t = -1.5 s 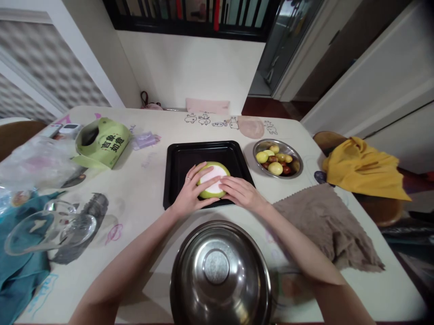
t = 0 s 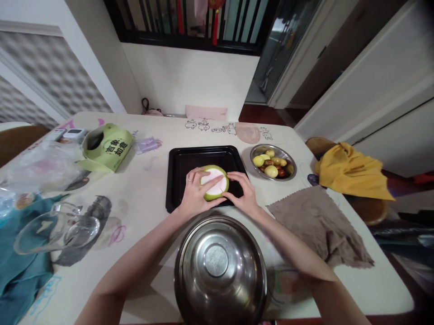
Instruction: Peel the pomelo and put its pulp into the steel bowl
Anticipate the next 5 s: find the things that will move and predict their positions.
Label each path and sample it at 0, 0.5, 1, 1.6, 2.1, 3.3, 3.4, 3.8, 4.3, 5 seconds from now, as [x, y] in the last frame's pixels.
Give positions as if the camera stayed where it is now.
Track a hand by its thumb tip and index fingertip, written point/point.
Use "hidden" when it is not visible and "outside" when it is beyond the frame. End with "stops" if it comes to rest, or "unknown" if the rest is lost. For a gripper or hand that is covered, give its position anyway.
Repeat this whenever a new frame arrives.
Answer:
left hand: [223, 197]/[221, 177] [219, 199]/[220, 180] [218, 193]/[215, 172] [218, 193]/[214, 170] [221, 194]/[219, 175] [224, 199]/[219, 178] [224, 200]/[220, 178] [221, 197]/[221, 176] [222, 197]/[220, 175] [221, 205]/[219, 182]
right hand: [223, 192]/[226, 178] [218, 190]/[222, 168] [215, 189]/[214, 166] [215, 190]/[210, 169] [220, 188]/[211, 172] [221, 185]/[212, 171] [222, 185]/[212, 172] [221, 190]/[215, 169] [220, 191]/[213, 167] [225, 190]/[212, 173]

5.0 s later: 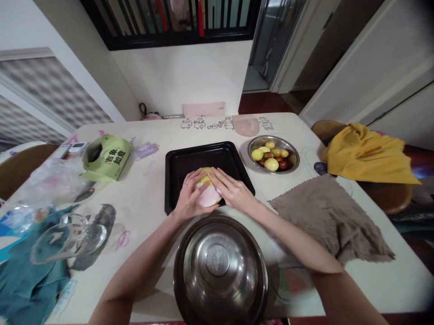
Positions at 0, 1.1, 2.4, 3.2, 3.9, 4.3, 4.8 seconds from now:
piece of pomelo peel: hidden [217, 185] [223, 190] [218, 192] [213, 192] [211, 192] [216, 195]
left hand: [218, 205]/[211, 183] [216, 194]/[213, 174] [210, 200]/[208, 179] [213, 197]/[211, 177] [208, 202]/[202, 178] [218, 199]/[207, 169] [218, 201]/[210, 173]
right hand: [221, 190]/[206, 174] [219, 191]/[212, 166] [220, 188]/[208, 174] [219, 195]/[208, 174] [216, 189]/[202, 175] [217, 192]/[203, 172] [215, 187]/[205, 178]

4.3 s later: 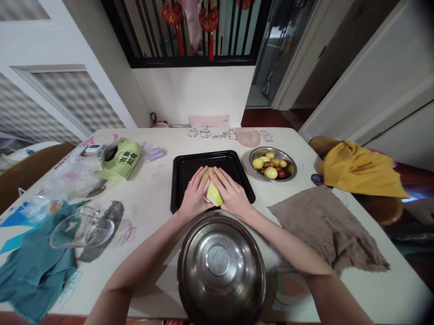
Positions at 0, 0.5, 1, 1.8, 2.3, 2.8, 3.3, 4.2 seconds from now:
pomelo: [210, 186] [210, 186] [208, 186] [208, 185] [204, 184] [200, 182] [201, 182] [204, 183]
piece of pomelo peel: [215, 193] [219, 195] [225, 197] [229, 195] [234, 198] [233, 199] [231, 200] [234, 182]
left hand: [221, 201]/[213, 172] [221, 202]/[216, 175] [215, 204]/[215, 177] [211, 205]/[212, 175] [202, 203]/[205, 171] [196, 200]/[198, 167] [203, 199]/[204, 170] [207, 200]/[209, 171]
right hand: [220, 194]/[209, 174] [219, 190]/[211, 180] [222, 193]/[213, 186] [226, 188]/[215, 178] [231, 187]/[216, 184] [232, 187]/[215, 186] [228, 190]/[213, 192] [241, 176]/[225, 170]

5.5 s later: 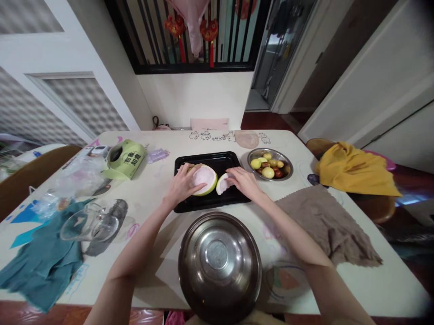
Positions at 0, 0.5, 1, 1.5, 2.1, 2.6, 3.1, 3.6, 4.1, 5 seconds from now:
left hand: [205, 184]/[202, 166] [199, 196]/[197, 163] [202, 190]/[197, 164] [199, 193]/[195, 160] [209, 198]/[204, 168] [211, 196]/[204, 170] [210, 197]/[205, 172] [206, 201]/[203, 176] [206, 200]/[206, 174] [210, 197]/[208, 174]
right hand: [229, 178]/[225, 174] [211, 191]/[210, 173] [208, 198]/[211, 167] [206, 194]/[208, 166] [210, 197]/[211, 168] [213, 196]/[209, 167] [213, 197]/[215, 167] [210, 199]/[209, 170] stops

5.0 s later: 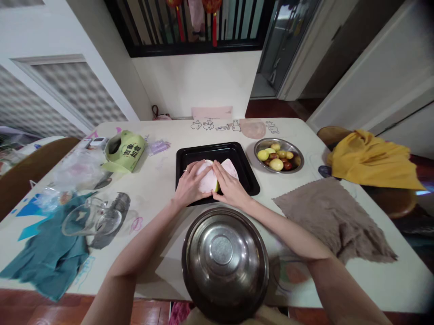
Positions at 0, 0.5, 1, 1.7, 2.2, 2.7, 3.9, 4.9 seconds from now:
left hand: [215, 191]/[212, 167] [212, 190]/[208, 168] [211, 191]/[207, 169] [214, 187]/[212, 168] [214, 188]/[210, 170] [211, 188]/[207, 171] [215, 186]/[213, 167] [216, 190]/[218, 174]
right hand: [213, 189]/[213, 163] [213, 186]/[207, 163] [215, 185]/[203, 167] [215, 189]/[211, 163] [214, 189]/[211, 163] [215, 185]/[206, 165] [222, 189]/[216, 165] [224, 188]/[214, 164]

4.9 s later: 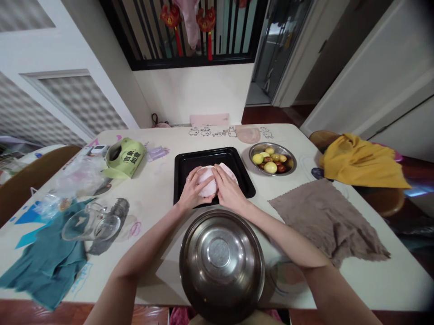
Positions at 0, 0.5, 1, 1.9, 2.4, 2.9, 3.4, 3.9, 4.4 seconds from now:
left hand: [213, 193]/[214, 178] [214, 195]/[216, 180] [218, 192]/[217, 178] [217, 192]/[218, 176] [211, 190]/[216, 174] [220, 186]/[215, 169] [210, 190]/[212, 171] [211, 186]/[213, 166] [212, 190]/[215, 172]
right hand: [220, 191]/[211, 168] [221, 187]/[210, 169] [223, 188]/[215, 164] [222, 188]/[212, 167] [224, 177]/[215, 169] [222, 175]/[216, 172] [220, 177]/[214, 174] [223, 181]/[214, 177] [223, 180]/[214, 178]

